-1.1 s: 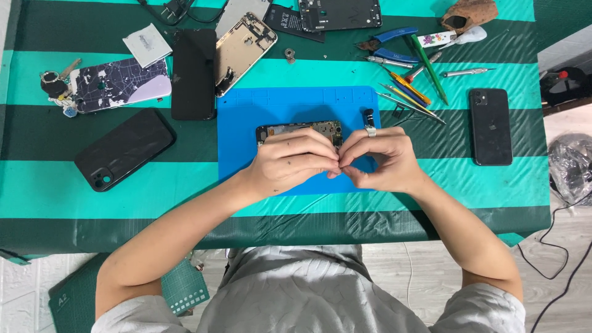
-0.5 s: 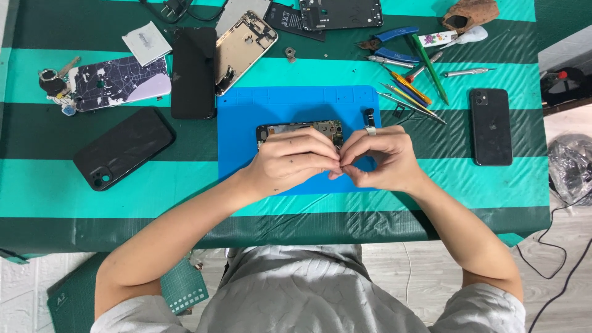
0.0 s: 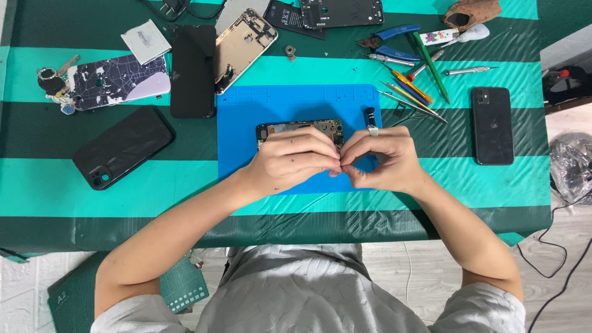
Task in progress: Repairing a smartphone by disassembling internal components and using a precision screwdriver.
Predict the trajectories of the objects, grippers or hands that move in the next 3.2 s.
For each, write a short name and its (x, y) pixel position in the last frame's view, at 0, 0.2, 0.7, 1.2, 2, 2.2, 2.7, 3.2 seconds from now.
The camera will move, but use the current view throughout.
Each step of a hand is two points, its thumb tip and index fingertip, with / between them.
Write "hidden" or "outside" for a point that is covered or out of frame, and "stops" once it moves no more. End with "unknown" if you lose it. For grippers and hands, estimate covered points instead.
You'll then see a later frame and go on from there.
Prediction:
tiny phone component: (341, 166) (342, 165) (342, 170) (342, 169) (336, 163) (336, 160) (337, 153) (344, 153)
left hand: (340, 158)/(341, 171) (337, 156)/(341, 169) (343, 163)/(344, 172) (343, 164)/(342, 180) (338, 174)/(333, 161) (338, 169)/(332, 156) (336, 160)/(333, 149) (341, 153)/(343, 155)

